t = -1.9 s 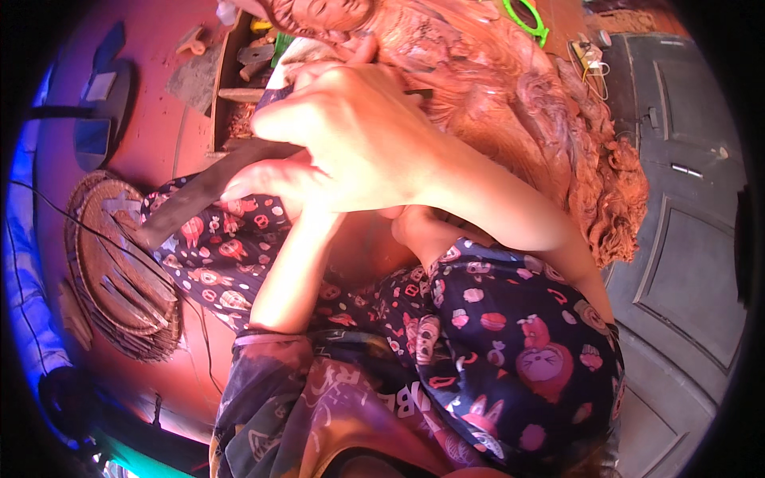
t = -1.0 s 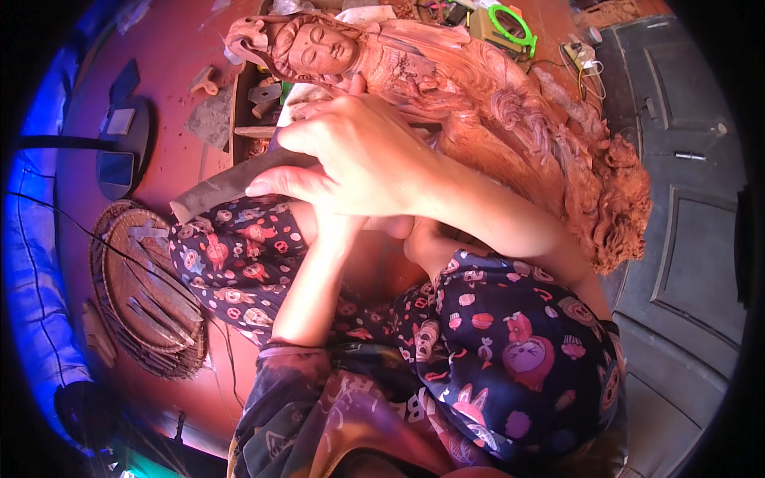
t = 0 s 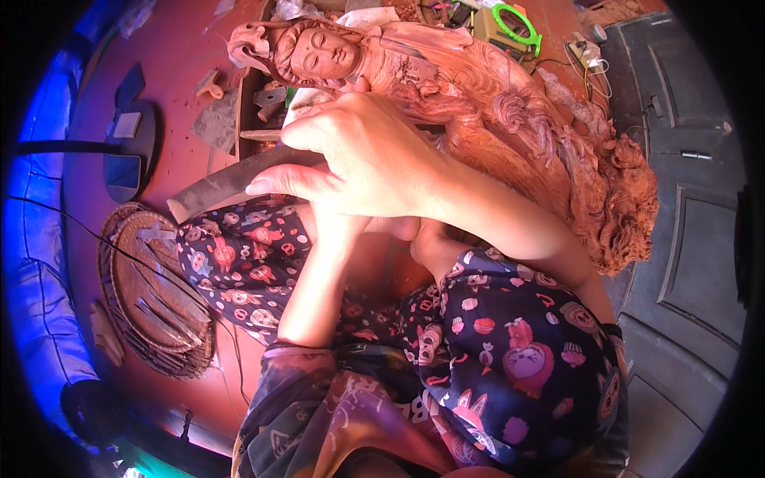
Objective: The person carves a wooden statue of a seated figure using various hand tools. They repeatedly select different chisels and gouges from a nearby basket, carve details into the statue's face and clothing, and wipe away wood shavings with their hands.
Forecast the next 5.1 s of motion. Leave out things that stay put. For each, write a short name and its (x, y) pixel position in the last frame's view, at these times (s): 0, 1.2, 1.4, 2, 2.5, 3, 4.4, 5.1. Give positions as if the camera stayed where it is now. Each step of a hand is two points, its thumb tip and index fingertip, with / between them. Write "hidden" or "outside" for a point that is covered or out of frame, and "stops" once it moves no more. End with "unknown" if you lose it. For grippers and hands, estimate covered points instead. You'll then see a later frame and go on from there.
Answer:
long flat steel chisel: (245, 177) (300, 232) (306, 248) (304, 243) (307, 233) (333, 239) (281, 294) (294, 236)
left hand: (350, 161)/(334, 136) (374, 129)/(368, 109) (373, 132)/(366, 111) (371, 127)/(369, 117) (359, 113)/(347, 99) (409, 154)/(394, 139) (398, 184)/(391, 148) (370, 139)/(367, 114)
right hand: (262, 192)/(308, 160) (326, 223)/(339, 201) (328, 233)/(338, 207) (328, 232)/(342, 205) (331, 219)/(339, 205) (342, 228)/(340, 208) (303, 285)/(316, 251) (325, 216)/(325, 200)

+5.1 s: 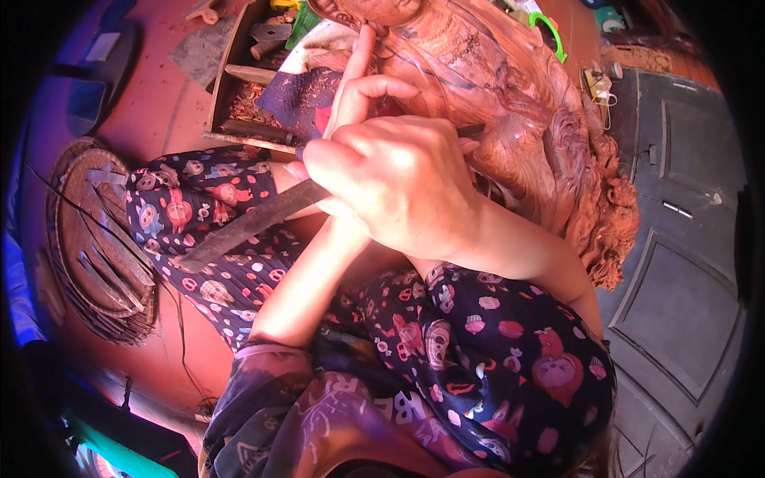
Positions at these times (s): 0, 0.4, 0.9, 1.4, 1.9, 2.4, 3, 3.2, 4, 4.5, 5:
long flat steel chisel: (281, 207) (266, 197) (264, 160) (230, 130) (236, 118) (243, 188) (245, 180) (247, 183) (293, 223) (297, 234) (312, 242)
left hand: (407, 107)/(404, 77) (407, 98)/(404, 66) (396, 115)/(395, 80) (351, 131)/(355, 95) (348, 127)/(353, 89) (372, 115)/(375, 75) (384, 118)/(386, 73) (386, 114)/(389, 69) (419, 121)/(391, 95) (388, 110)/(394, 92) (405, 109)/(407, 94)
right hand: (323, 187)/(331, 167) (307, 186)/(320, 160) (308, 163)/(323, 145) (283, 150)/(293, 122) (291, 137)/(299, 117) (305, 177)/(306, 148) (305, 167)/(310, 141) (287, 175)/(300, 147) (307, 231)/(352, 186) (320, 228)/(353, 188) (329, 236)/(366, 196)

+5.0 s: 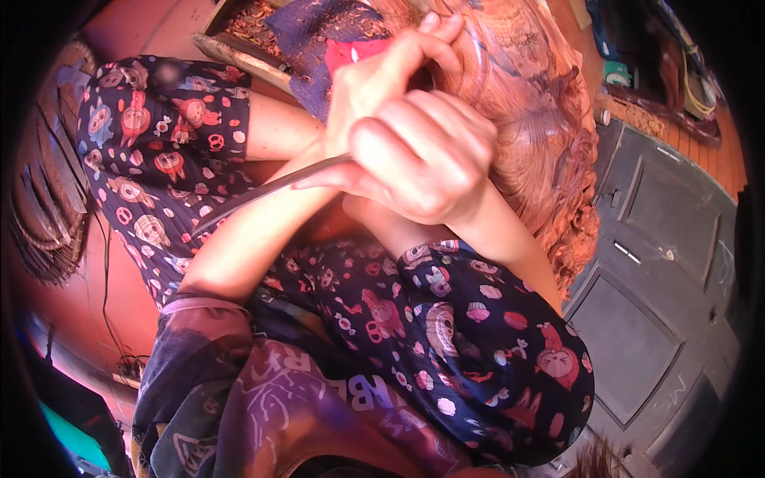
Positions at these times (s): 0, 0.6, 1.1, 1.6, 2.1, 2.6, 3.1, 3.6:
long flat steel chisel: (290, 179) (269, 172) (288, 187) (272, 150) (294, 195) (287, 184) (313, 213) (269, 149)
left hand: (436, 71)/(443, 58) (433, 79)/(443, 63) (439, 76)/(444, 55) (435, 68)/(441, 52) (434, 82)/(438, 63) (426, 81)/(430, 59) (436, 80)/(449, 61) (434, 56)/(435, 41)
right hand: (312, 178)/(371, 142) (300, 171)/(355, 129) (301, 191)/(363, 140) (281, 181)/(359, 113) (308, 199)/(375, 154) (317, 172)/(355, 143) (328, 201)/(380, 165) (282, 183)/(350, 114)

